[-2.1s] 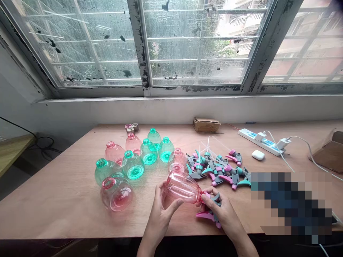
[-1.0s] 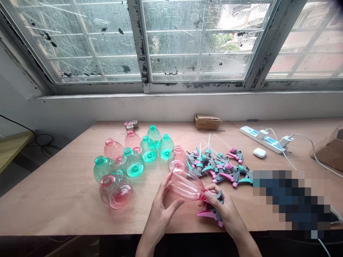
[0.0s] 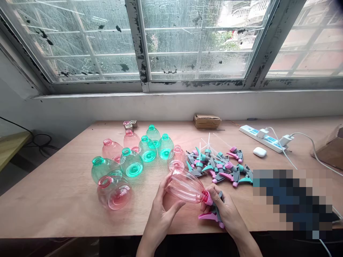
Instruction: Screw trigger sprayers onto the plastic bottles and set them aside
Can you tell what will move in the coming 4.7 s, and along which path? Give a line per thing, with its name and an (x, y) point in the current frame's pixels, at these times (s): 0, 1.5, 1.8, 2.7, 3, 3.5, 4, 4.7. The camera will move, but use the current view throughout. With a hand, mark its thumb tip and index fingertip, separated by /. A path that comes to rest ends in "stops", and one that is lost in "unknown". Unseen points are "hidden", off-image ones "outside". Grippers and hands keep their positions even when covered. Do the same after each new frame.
pink plastic bottle: (186, 187) (195, 204) (194, 215) (173, 205) (203, 176) (200, 122) (201, 124) (203, 127)
pink and grey trigger sprayer: (215, 208) (226, 218) (236, 227) (221, 212) (246, 173) (209, 109) (208, 111) (207, 114)
left hand: (182, 199)/(171, 175) (191, 222)/(179, 183) (188, 242)/(175, 187) (148, 191)/(160, 180) (167, 194)/(172, 178) (180, 193)/(180, 182) (177, 199)/(179, 192) (101, 196)/(92, 192)
right hand: (208, 188)/(207, 201) (216, 193)/(211, 198) (224, 205)/(218, 216) (221, 218)/(208, 195) (207, 184)/(212, 162) (199, 121)/(202, 117) unknown

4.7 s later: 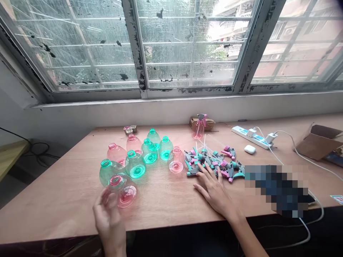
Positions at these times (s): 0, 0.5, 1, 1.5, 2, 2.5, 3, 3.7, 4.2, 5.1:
pink plastic bottle: (123, 191) (161, 181) (156, 172) stops
green plastic bottle: (111, 173) (111, 173) (113, 173) (118, 192) (193, 186) (195, 188) (190, 188) (194, 184) stops
teal and grey trigger sprayer: (195, 171) (195, 180) (195, 181) (222, 177) (285, 193) (270, 192) (220, 186) (229, 185) (226, 189) (229, 190)
left hand: (114, 192)/(104, 190) (166, 186)/(149, 175) (131, 172)/(102, 169) (150, 190)/(109, 192) (193, 193)/(189, 176) (194, 195)/(193, 179) (192, 193)/(183, 175) (191, 190)/(179, 172) (189, 190)/(178, 173) (193, 196)/(176, 172)
right hand: (195, 185)/(194, 175) (194, 188)/(198, 186) (194, 194)/(189, 180) (234, 180)/(227, 171) (315, 183)/(280, 179) (294, 181)/(263, 179) (213, 181)/(212, 190) (214, 183)/(212, 183) (210, 190)/(209, 189) (212, 190)/(212, 190)

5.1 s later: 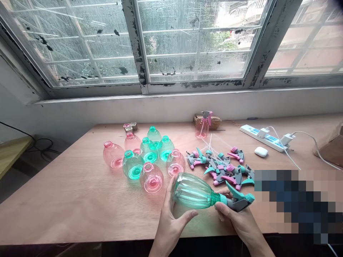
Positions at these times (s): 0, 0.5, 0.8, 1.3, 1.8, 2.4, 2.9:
left hand: (194, 207)/(175, 177) (194, 207)/(177, 177) (197, 211)/(176, 177) (198, 210)/(178, 177) (195, 208)/(182, 180) stops

